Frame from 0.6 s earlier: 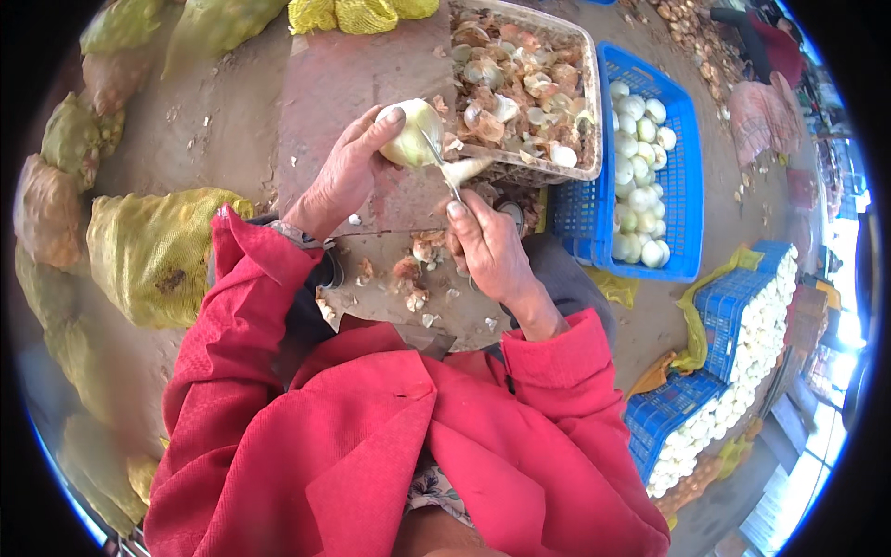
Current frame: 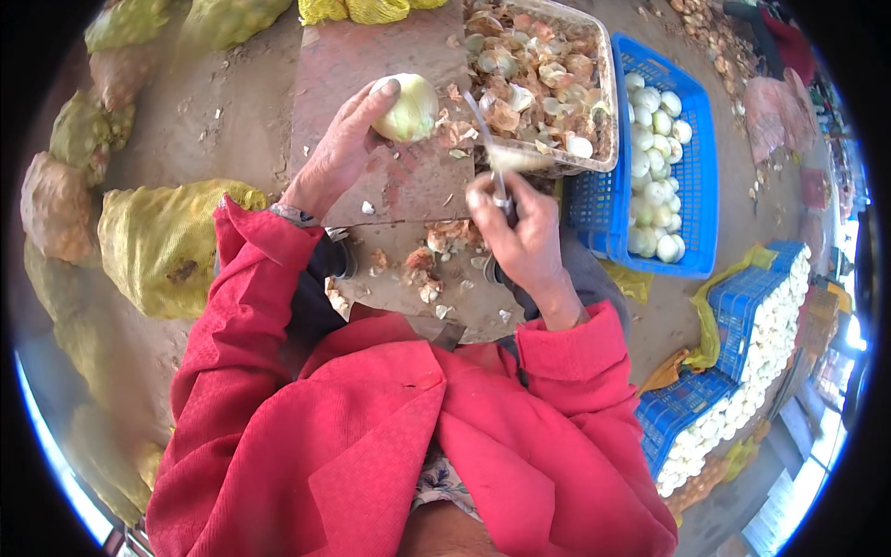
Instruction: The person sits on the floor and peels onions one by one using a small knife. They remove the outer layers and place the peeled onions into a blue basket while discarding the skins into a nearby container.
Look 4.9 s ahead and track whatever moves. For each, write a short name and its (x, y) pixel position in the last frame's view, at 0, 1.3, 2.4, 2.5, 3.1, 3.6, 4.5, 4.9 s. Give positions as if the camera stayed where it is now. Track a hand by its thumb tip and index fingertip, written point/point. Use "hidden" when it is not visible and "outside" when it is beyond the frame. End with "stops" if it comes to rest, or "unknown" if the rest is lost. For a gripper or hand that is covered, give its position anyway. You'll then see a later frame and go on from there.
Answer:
pale white onion: (405, 107) (433, 139) (417, 123) (426, 129) (436, 135) (443, 145) (438, 153) (432, 138)
small dark-handled knife: (490, 153) (472, 113) (468, 124) (463, 126) (462, 133) (478, 135) (515, 120) (557, 122)
left hand: (386, 84)/(413, 91) (446, 141)/(438, 116) (412, 125)/(424, 93) (426, 138)/(429, 97) (452, 160)/(440, 100) (447, 159)/(447, 116) (435, 174)/(441, 117) (414, 150)/(435, 105)
right hand: (472, 198)/(471, 195) (466, 152)/(474, 146) (449, 159)/(462, 155) (446, 163)/(463, 154) (455, 168)/(462, 164) (472, 172)/(475, 167) (494, 152)/(502, 148) (528, 148)/(532, 143)

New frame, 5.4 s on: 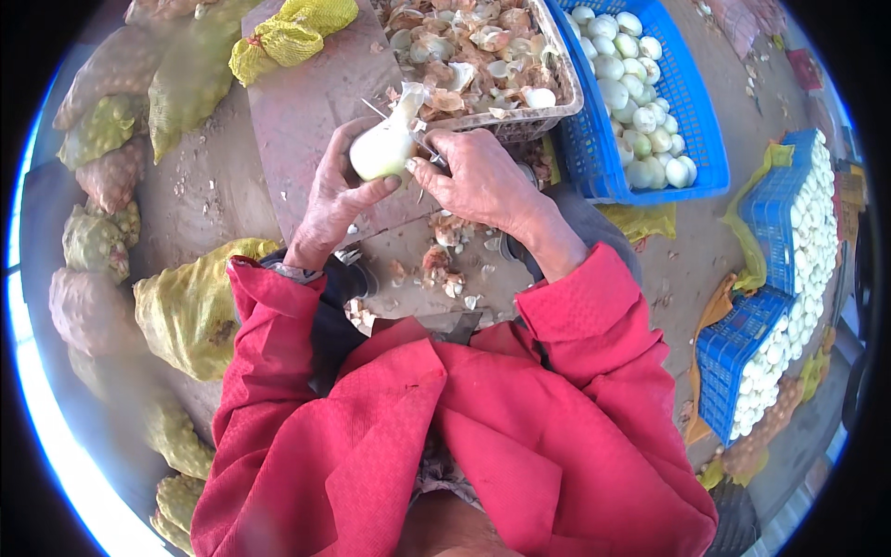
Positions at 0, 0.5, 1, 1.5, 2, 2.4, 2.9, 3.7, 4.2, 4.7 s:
pale white onion: (383, 150) (388, 151) (362, 148) (376, 139) (380, 144) (372, 152) (364, 145) (402, 168) (361, 146) (386, 158)
small dark-handled knife: (409, 136) (416, 122) (462, 106) (406, 134) (401, 137) (442, 106) (419, 143) (441, 101) (499, 89) (433, 120)
left hand: (398, 179)/(376, 125) (403, 176)/(384, 121) (337, 170)/(362, 119) (365, 157)/(369, 111) (377, 155)/(372, 114) (346, 161)/(375, 123) (338, 165)/(365, 120) (414, 197)/(401, 135) (341, 141)/(370, 119) (350, 137)/(392, 138)
right hand: (416, 167)/(432, 157) (424, 154)/(435, 149) (460, 144)/(473, 135) (405, 173)/(423, 166) (410, 161)/(427, 162) (445, 136)/(458, 136) (387, 176)/(394, 175) (435, 129)/(442, 122) (477, 112)/(489, 117) (425, 152)/(441, 146)

